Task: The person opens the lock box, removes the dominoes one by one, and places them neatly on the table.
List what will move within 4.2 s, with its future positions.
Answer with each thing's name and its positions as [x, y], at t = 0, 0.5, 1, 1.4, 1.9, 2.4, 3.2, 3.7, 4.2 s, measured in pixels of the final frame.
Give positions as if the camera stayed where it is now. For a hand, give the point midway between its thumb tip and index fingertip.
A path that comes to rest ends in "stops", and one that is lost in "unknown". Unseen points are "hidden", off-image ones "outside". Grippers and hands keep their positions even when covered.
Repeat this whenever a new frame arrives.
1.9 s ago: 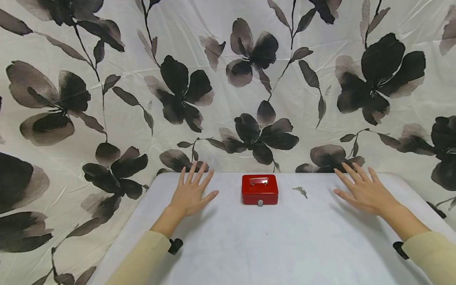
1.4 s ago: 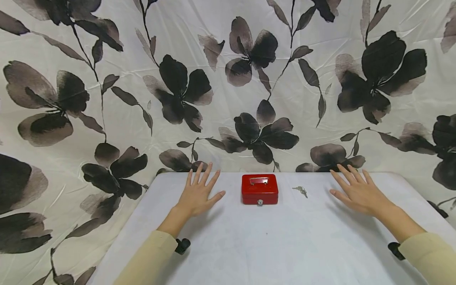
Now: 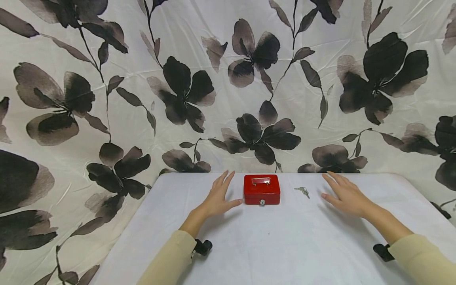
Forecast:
left hand: [232, 185] [232, 187] [237, 187] [240, 186] [241, 187] [242, 188] stops
right hand: [314, 184] [310, 185] [305, 185] [302, 187] [298, 188] [296, 190] [292, 190] stops

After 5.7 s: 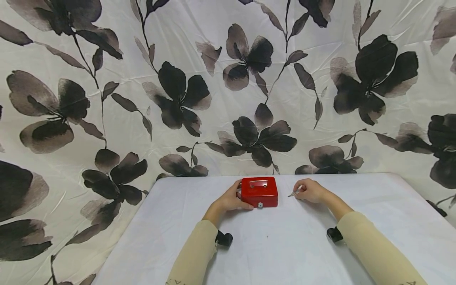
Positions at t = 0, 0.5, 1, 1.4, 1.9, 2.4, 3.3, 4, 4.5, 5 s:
small silver keys on a ring: [295, 193] [295, 193] [295, 194] [295, 195] [296, 192] [294, 191] [281, 197] [268, 199] [266, 198] [264, 198]
right hand: [287, 194] [288, 194] [289, 195] [288, 195] [290, 193] [288, 192] [274, 199] [263, 201] [260, 201] [258, 201]

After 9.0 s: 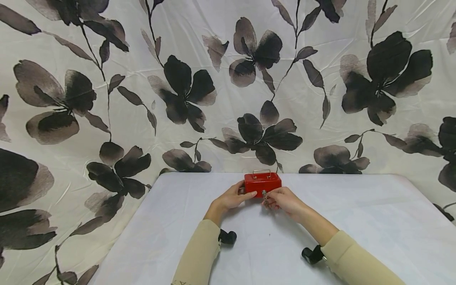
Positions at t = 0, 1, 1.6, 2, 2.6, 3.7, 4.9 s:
small silver keys on a ring: [265, 199] [265, 199] [267, 203] [267, 204] [264, 206] [264, 209] [264, 211]
right hand: [259, 196] [257, 197] [261, 201] [263, 202] [273, 200] [275, 190] [266, 186]

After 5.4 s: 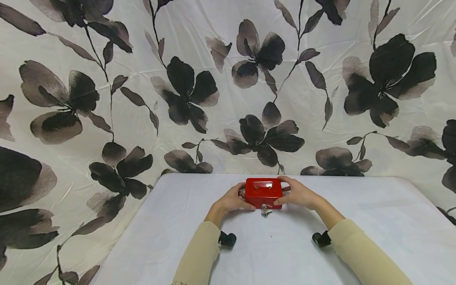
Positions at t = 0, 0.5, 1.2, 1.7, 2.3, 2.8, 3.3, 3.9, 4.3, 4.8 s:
right hand: [268, 189] [268, 188] [268, 188] [268, 186] [268, 184] [268, 181] [270, 179] [269, 176] stops

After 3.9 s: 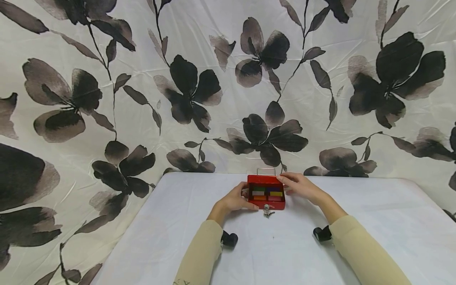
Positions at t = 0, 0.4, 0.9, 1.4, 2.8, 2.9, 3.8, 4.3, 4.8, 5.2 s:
right hand: [272, 176] [271, 174] [271, 172] [271, 170] [271, 164] [271, 164] [274, 164] [274, 165] [274, 164] [277, 167]

